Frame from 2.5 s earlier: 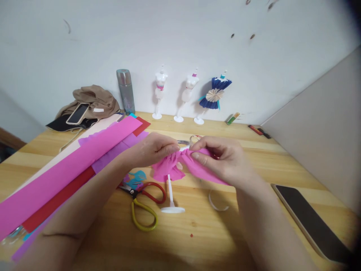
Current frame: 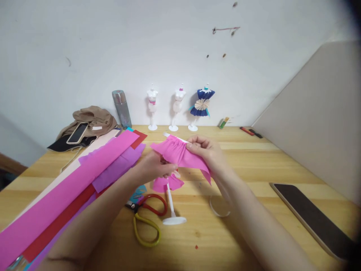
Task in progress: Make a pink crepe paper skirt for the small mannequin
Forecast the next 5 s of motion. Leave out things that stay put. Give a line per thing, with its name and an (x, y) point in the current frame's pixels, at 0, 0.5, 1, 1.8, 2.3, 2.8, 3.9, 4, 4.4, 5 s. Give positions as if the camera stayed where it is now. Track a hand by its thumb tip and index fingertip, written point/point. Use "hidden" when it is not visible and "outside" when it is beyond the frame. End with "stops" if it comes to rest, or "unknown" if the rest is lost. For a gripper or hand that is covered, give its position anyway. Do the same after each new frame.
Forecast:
pleated pink crepe paper strip: (183, 154) (175, 177) (173, 170) (171, 171) (171, 170) (171, 168) (173, 171) (174, 171) stops
white tape roll: (176, 139) (171, 159) (166, 156) (165, 156) (166, 158) (166, 156) stops
left hand: (174, 169)/(169, 175) (171, 158)/(160, 168) (169, 157)/(151, 162) (166, 156)/(150, 162) (167, 158)/(154, 164) (166, 157)/(154, 163) (170, 160)/(155, 166) stops
right hand: (185, 144)/(189, 145) (175, 164)/(175, 164) (174, 172)/(166, 150) (174, 164)/(183, 168) (173, 163)/(179, 169) (175, 163)/(181, 169) (173, 164)/(184, 165) (174, 164)/(184, 165) (175, 164)/(186, 165) (177, 162)/(189, 164)

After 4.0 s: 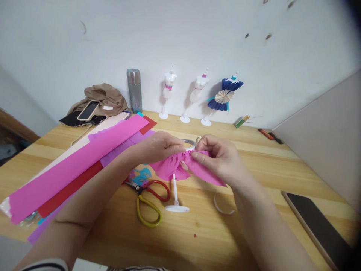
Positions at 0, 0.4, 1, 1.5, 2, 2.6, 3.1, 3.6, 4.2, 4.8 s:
pleated pink crepe paper strip: (188, 160) (189, 160) (188, 157) (187, 159) (190, 159) (189, 152) (179, 132) (179, 109) (190, 126) (193, 141)
white tape roll: (185, 145) (185, 144) (185, 144) (186, 145) (187, 145) (180, 138) (166, 123) (151, 101) (167, 115) (172, 135)
left hand: (186, 148)/(169, 153) (185, 148)/(169, 153) (184, 147)/(169, 154) (185, 149)/(171, 155) (186, 148)/(168, 151) (180, 141)/(163, 145) (165, 123)/(150, 128) (162, 119)/(154, 124) (168, 122)/(154, 133) (173, 141)/(172, 146)
right hand: (189, 153)/(200, 156) (190, 153)/(202, 157) (192, 152)/(205, 156) (191, 151)/(206, 156) (194, 150)/(203, 154) (194, 156)/(199, 158) (223, 125)/(212, 139) (167, 167)/(167, 165) (216, 147)/(204, 144) (220, 147)/(226, 157)

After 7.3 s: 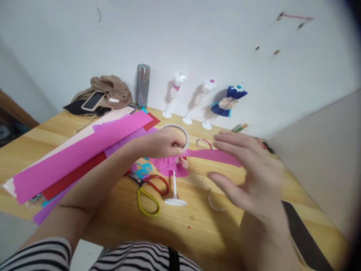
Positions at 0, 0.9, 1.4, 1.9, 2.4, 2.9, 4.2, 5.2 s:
pleated pink crepe paper strip: (189, 156) (178, 162) (180, 163) (180, 163) (180, 164) (179, 164) (181, 164) (191, 144)
white tape roll: (175, 139) (178, 145) (180, 146) (180, 148) (179, 147) (180, 148) (180, 149) (175, 135)
left hand: (182, 152)/(171, 150) (185, 153)/(170, 150) (187, 154)/(171, 150) (188, 155)/(172, 152) (186, 156)/(172, 152) (186, 155)/(172, 151) (188, 156)/(172, 153) (188, 135)/(168, 139)
right hand: (209, 166)/(211, 145) (188, 160)/(183, 164) (188, 157)/(187, 161) (187, 156)/(190, 163) (186, 157)/(187, 162) (186, 156)/(189, 162) (186, 154)/(194, 162) (186, 151)/(190, 160)

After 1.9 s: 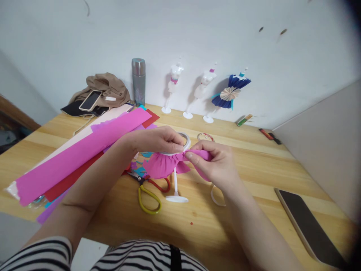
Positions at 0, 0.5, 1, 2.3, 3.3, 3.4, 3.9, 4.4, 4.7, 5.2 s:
pleated pink crepe paper strip: (178, 160) (177, 161) (177, 161) (180, 161) (188, 139) (185, 139) (173, 147) (174, 149) (175, 153) (174, 160)
white tape roll: (177, 144) (176, 143) (177, 144) (177, 145) (171, 131) (169, 129) (163, 132) (163, 136) (162, 137) (165, 143)
left hand: (186, 152)/(168, 149) (184, 152)/(168, 149) (184, 152)/(168, 148) (186, 152)/(169, 149) (185, 130)/(164, 136) (183, 129)/(163, 135) (176, 134)/(162, 136) (172, 142)/(158, 140) (167, 148)/(156, 143) (170, 153)/(157, 148)
right hand: (185, 152)/(189, 160) (185, 153)/(186, 159) (185, 152)/(188, 159) (184, 151)/(192, 158) (183, 147)/(189, 156) (187, 148)/(190, 157) (183, 146)/(187, 155) (194, 140)/(194, 137) (211, 136)/(205, 140) (193, 153)/(191, 139)

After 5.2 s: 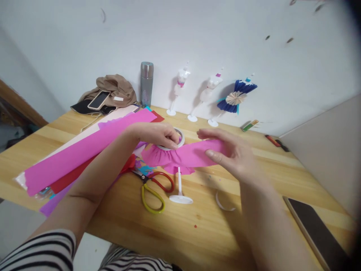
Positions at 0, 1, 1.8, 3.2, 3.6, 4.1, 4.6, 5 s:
pleated pink crepe paper strip: (180, 157) (180, 168) (181, 170) (180, 167) (181, 164) (188, 160) (189, 155) (184, 154)
white tape roll: (172, 139) (181, 152) (183, 151) (183, 151) (183, 148) (179, 143) (178, 141) (176, 139)
left hand: (177, 150)/(164, 144) (191, 163)/(169, 154) (189, 163)/(177, 159) (195, 162)/(174, 155) (193, 161)/(175, 155) (187, 155)/(170, 151) (187, 149)/(173, 149) (188, 145)/(171, 143)
right hand: (201, 150)/(199, 137) (198, 162)/(197, 164) (194, 162)/(197, 168) (192, 157)/(204, 164) (188, 154)/(200, 159) (206, 155)/(208, 153) (216, 140)/(221, 150) (217, 152)/(214, 155)

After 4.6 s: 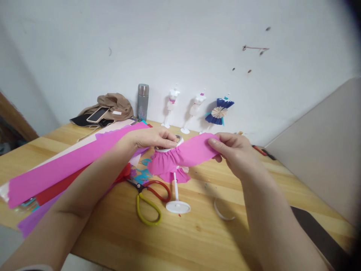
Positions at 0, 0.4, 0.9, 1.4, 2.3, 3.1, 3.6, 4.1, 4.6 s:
pleated pink crepe paper strip: (182, 156) (177, 153) (175, 156) (175, 151) (177, 151) (181, 152) (177, 163) (180, 156) (180, 151)
white tape roll: (171, 143) (169, 141) (166, 146) (165, 142) (168, 140) (172, 138) (178, 143) (172, 139) (169, 135)
left hand: (180, 149)/(167, 151) (180, 145)/(165, 146) (181, 150)/(167, 150) (182, 145)/(167, 144) (183, 145)/(170, 145) (183, 146)/(171, 146) (186, 154)/(174, 154) (181, 148)/(168, 147) (180, 142)/(166, 142)
right hand: (204, 140)/(210, 150) (205, 149)/(203, 152) (205, 140)/(203, 140) (201, 142)/(200, 143) (203, 145)/(202, 151) (213, 147)/(231, 119) (189, 151)/(192, 155) (193, 149)/(195, 155) (198, 143)/(203, 152)

